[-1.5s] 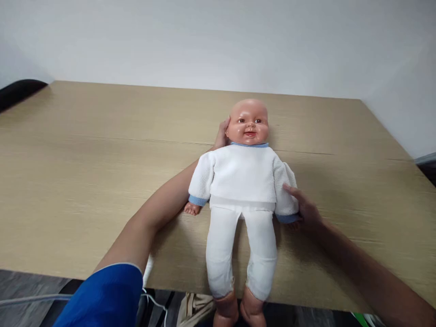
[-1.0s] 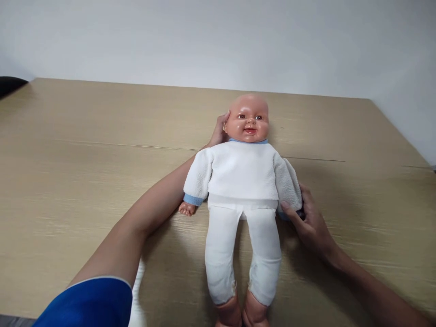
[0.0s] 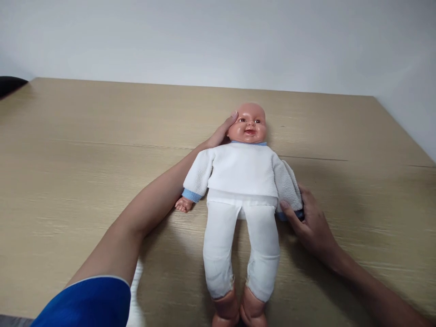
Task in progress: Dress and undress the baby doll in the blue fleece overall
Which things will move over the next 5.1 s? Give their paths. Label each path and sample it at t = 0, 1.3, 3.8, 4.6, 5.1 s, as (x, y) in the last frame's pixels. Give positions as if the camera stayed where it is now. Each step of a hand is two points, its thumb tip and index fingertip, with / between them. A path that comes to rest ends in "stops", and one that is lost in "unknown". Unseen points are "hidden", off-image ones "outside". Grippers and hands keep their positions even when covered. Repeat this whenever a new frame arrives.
baby doll in white clothes: (243, 191) (242, 191) (244, 228) stops
blue fleece overall: hidden hidden (277, 312) outside hidden
left hand: (239, 108)/(256, 118) (238, 112)/(247, 120) (256, 296)/(258, 274) unknown

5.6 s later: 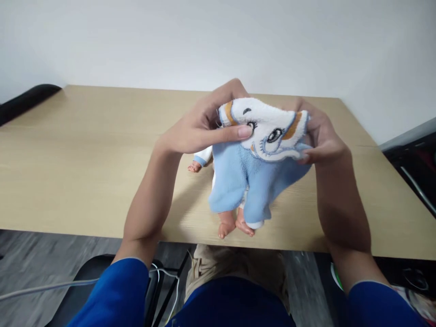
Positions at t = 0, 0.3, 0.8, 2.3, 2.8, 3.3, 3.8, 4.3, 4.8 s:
blue fleece overall: (256, 159) (259, 154) (257, 154) (255, 153) (249, 159) (253, 192) (244, 215) (238, 196) (239, 197)
left hand: (254, 137)/(244, 121) (258, 138)/(248, 123) (252, 129)/(243, 121) (243, 147)/(237, 144) (231, 165)/(226, 158) (241, 224)/(234, 192) (240, 232)/(235, 216) (227, 196)/(227, 189) (227, 198)/(224, 192)
right hand: (288, 166)/(290, 132) (296, 116)/(305, 110) (344, 84)/(348, 79) (259, 171)/(254, 161) (265, 200)/(258, 186) (261, 214)/(248, 195) (250, 225)/(256, 222) (241, 199)/(245, 196) (244, 200)/(248, 196)

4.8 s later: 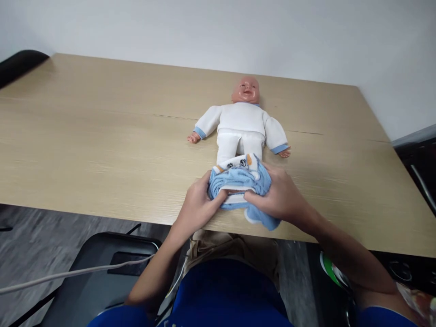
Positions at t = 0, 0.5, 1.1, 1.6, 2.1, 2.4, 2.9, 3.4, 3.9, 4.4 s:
blue fleece overall: (240, 185) (233, 191) (232, 193) (232, 195) (233, 188) (230, 188) (233, 186) (236, 176) (242, 177) (245, 181)
left hand: (228, 186)/(225, 180) (221, 193)/(217, 194) (218, 202)/(221, 189) (223, 209)/(219, 180) (217, 193)/(217, 184) (213, 192)/(214, 184) (217, 187)/(219, 170) (219, 182)/(221, 166) (220, 161)/(216, 156) (251, 173)/(246, 166)
right hand: (245, 189)/(249, 185) (236, 196)/(235, 189) (235, 199)/(230, 180) (237, 198)/(235, 179) (237, 192)/(237, 180) (234, 196)/(234, 173) (233, 193)/(230, 172) (238, 185)/(238, 172) (255, 176)/(248, 158) (265, 180)/(253, 168)

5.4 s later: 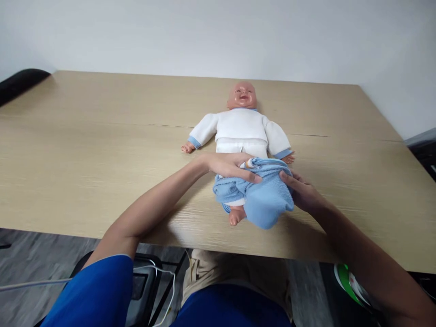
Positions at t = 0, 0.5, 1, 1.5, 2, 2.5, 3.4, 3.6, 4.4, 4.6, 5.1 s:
blue fleece overall: (255, 189) (258, 188) (258, 187) (262, 186) (264, 184) (264, 185) (260, 198) (253, 206) (258, 207) (260, 198) (255, 198)
left hand: (261, 189)/(256, 184) (250, 200)/(267, 186) (258, 194)/(261, 187) (258, 199)/(259, 190) (247, 205)/(257, 188) (253, 203)/(257, 192) (258, 198)/(263, 185) (252, 201)/(263, 181) (264, 208)/(273, 182) (265, 202)/(275, 181) (242, 207)/(246, 181)
right hand: (275, 174)/(269, 181) (275, 192)/(277, 195) (276, 188)/(271, 191) (280, 180)/(276, 185) (292, 181)/(276, 188) (275, 201)/(269, 179) (276, 198)/(275, 194) (268, 210)/(265, 202) (275, 212)/(275, 205) (279, 203)/(289, 191) (274, 211)/(276, 196)

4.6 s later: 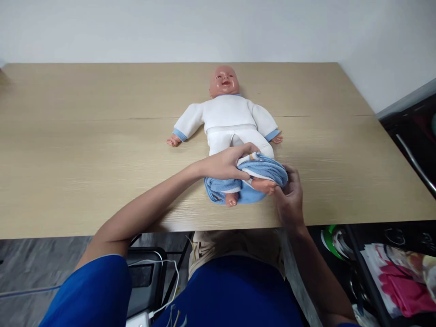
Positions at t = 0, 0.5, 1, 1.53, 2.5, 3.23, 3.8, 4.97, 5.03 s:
baby doll in white clothes: (230, 125) (230, 125) (230, 125) (230, 125) (228, 133) (231, 130) (232, 133) (229, 136) (229, 136)
blue fleece overall: (248, 179) (243, 179) (236, 167) (233, 169) (232, 159) (234, 152) (236, 158) (233, 157) (231, 155)
left hand: (252, 181)/(260, 161) (232, 189)/(234, 165) (219, 158)/(215, 158) (210, 147)/(208, 152) (217, 129)/(213, 133) (224, 119)/(213, 125) (213, 144)/(210, 146) (210, 131)/(204, 135) (211, 125)/(206, 129)
right hand: (265, 182)/(274, 170) (261, 189)/(263, 176) (252, 148)/(256, 150) (252, 146)/(256, 151) (249, 134)/(252, 136) (246, 124)/(250, 129) (254, 132)/(251, 138) (253, 134)/(260, 139) (250, 131)/(257, 136)

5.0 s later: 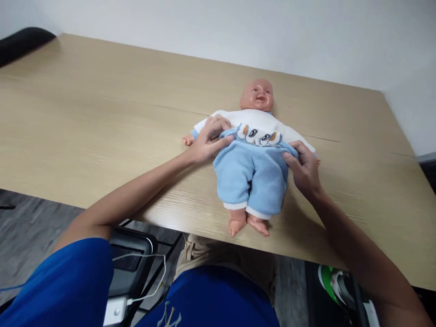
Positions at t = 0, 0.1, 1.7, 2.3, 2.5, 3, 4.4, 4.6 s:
blue fleece overall: (251, 168) (250, 166) (252, 159) (251, 162) (251, 160) (247, 160) (247, 165) (247, 165)
right hand: (278, 149)/(284, 155) (276, 145)/(282, 151) (281, 145)/(281, 153) (284, 146)/(281, 151) (279, 149)/(279, 149) (277, 146)/(276, 144) (245, 97)/(247, 97) (220, 124)/(216, 116)

